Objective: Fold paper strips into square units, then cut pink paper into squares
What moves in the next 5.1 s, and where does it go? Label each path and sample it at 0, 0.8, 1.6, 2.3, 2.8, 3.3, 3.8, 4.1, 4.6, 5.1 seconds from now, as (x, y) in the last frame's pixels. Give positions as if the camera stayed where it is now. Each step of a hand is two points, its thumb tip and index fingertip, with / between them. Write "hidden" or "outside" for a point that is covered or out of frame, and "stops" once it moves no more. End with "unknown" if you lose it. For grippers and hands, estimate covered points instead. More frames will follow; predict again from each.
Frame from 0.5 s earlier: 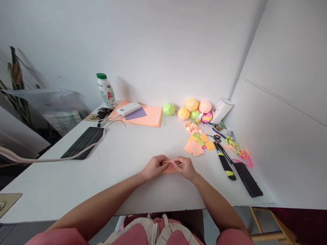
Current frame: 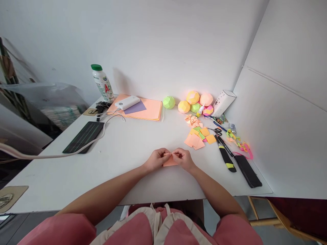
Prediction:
left hand: (173, 155)/(170, 158) (170, 151)/(165, 155) (167, 151)/(164, 153) (173, 156)/(168, 159) (166, 149)/(162, 152) (167, 149)/(162, 152) (170, 153)/(166, 156) (168, 150)/(165, 154) (167, 153)/(166, 155) (167, 153)/(167, 156)
right hand: (173, 156)/(173, 158) (178, 151)/(177, 152) (177, 152)/(179, 154) (173, 158)/(174, 158) (181, 150)/(181, 152) (180, 150)/(181, 152) (177, 156)/(178, 157) (181, 154)/(181, 155) (189, 138)/(191, 132) (194, 123)/(200, 119)

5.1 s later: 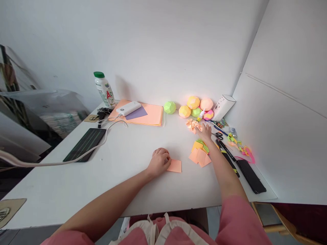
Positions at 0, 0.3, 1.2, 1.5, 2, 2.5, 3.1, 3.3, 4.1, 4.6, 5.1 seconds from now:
folded peach paper sheet: (174, 165) (175, 165) (175, 166) (175, 166) (174, 165) (173, 163) (172, 162) (172, 161) (171, 163) (171, 162) (168, 158)
bunch of folded peach paper units: (195, 125) (192, 126) (156, 136) stops
single folded peach paper unit: hidden hidden (202, 129) (196, 129) (166, 135) (167, 135) hidden hidden hidden hidden hidden
left hand: (169, 159)/(169, 162) (169, 159)/(170, 162) (169, 160)/(168, 164) (169, 160)/(169, 163) (168, 159)/(167, 162) (167, 157)/(166, 160) (166, 157)/(166, 160) (166, 157)/(165, 160) (165, 158)/(163, 162) (164, 158)/(164, 161) (163, 153)/(163, 156)
right hand: (195, 128)/(201, 124) (187, 123)/(189, 122) (169, 125)/(168, 125) (194, 126)/(197, 125) (168, 134)/(165, 136) (178, 149)/(174, 147) (177, 152)/(175, 149) (177, 153)/(174, 149) (176, 153)/(174, 148) (175, 154)/(173, 150) (174, 156)/(173, 158)

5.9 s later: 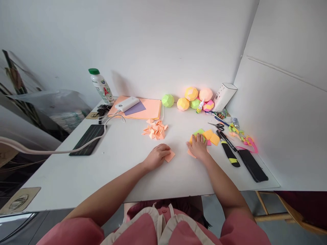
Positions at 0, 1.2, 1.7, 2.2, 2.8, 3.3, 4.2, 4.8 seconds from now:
black and yellow utility knife: (229, 152) (229, 152) (229, 152) (229, 152) (229, 152) (223, 142) (188, 168) (187, 168)
left hand: (165, 153)/(171, 156) (165, 153)/(171, 155) (164, 154)/(171, 155) (170, 158)/(175, 155) (169, 158)/(173, 156) (165, 161)/(169, 151) (161, 160)/(168, 152) (164, 153)/(165, 157)

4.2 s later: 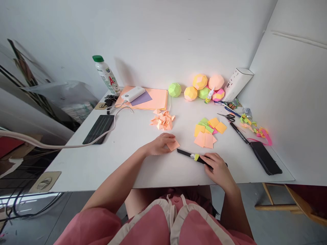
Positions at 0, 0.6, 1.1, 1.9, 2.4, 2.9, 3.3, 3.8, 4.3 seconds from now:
black and yellow utility knife: (199, 159) (199, 158) (198, 158) (196, 158) (196, 158) (196, 157) (194, 156) (192, 153) (192, 153)
left hand: (170, 151)/(176, 143) (173, 143)/(174, 148) (171, 142)/(172, 148) (176, 148)/(179, 146) (182, 165)/(179, 144) (182, 168)/(179, 143) stops
right hand: (207, 163)/(198, 156) (207, 162)/(197, 156) (206, 163)/(197, 156) (205, 164)/(196, 158) (205, 166)/(196, 159) (203, 164)/(194, 158) (202, 162)/(194, 155) (199, 159)/(191, 152) (199, 159)/(192, 153)

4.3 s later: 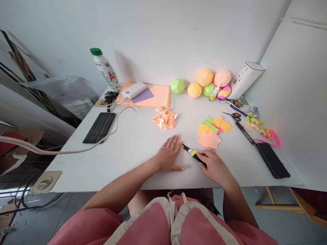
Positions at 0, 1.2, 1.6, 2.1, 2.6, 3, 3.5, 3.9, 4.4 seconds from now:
black and yellow utility knife: (196, 155) (192, 148) (191, 147) (194, 149) (200, 153) stops
pile of colored paper squares: (213, 131) (213, 131) (213, 131) (213, 131) (216, 130) (224, 133) (226, 136) (226, 136) (228, 132)
right hand: (203, 161)/(195, 154) (198, 153)/(191, 147) (197, 152)/(190, 147) (200, 155)/(194, 149) (197, 135)/(198, 126) (207, 134)/(207, 129) (188, 141)/(186, 142) (190, 140)/(187, 143) (208, 127)/(209, 122)

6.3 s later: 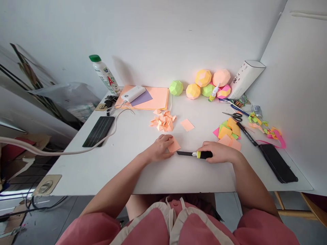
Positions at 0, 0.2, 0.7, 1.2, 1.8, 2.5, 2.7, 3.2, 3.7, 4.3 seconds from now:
left hand: (173, 153)/(175, 145) (172, 153)/(175, 145) (172, 153)/(174, 146) (175, 152)/(175, 144) (183, 167)/(178, 143) (183, 169)/(178, 143) (184, 169)/(178, 143) (183, 172)/(179, 144) stops
right hand: (209, 158)/(196, 154) (210, 158)/(196, 154) (209, 159)/(196, 153) (208, 159)/(196, 153) (205, 161)/(195, 154) (205, 160)/(195, 152) (204, 159)/(194, 151) (205, 159)/(195, 152) (203, 158)/(194, 151) (201, 156)/(191, 148)

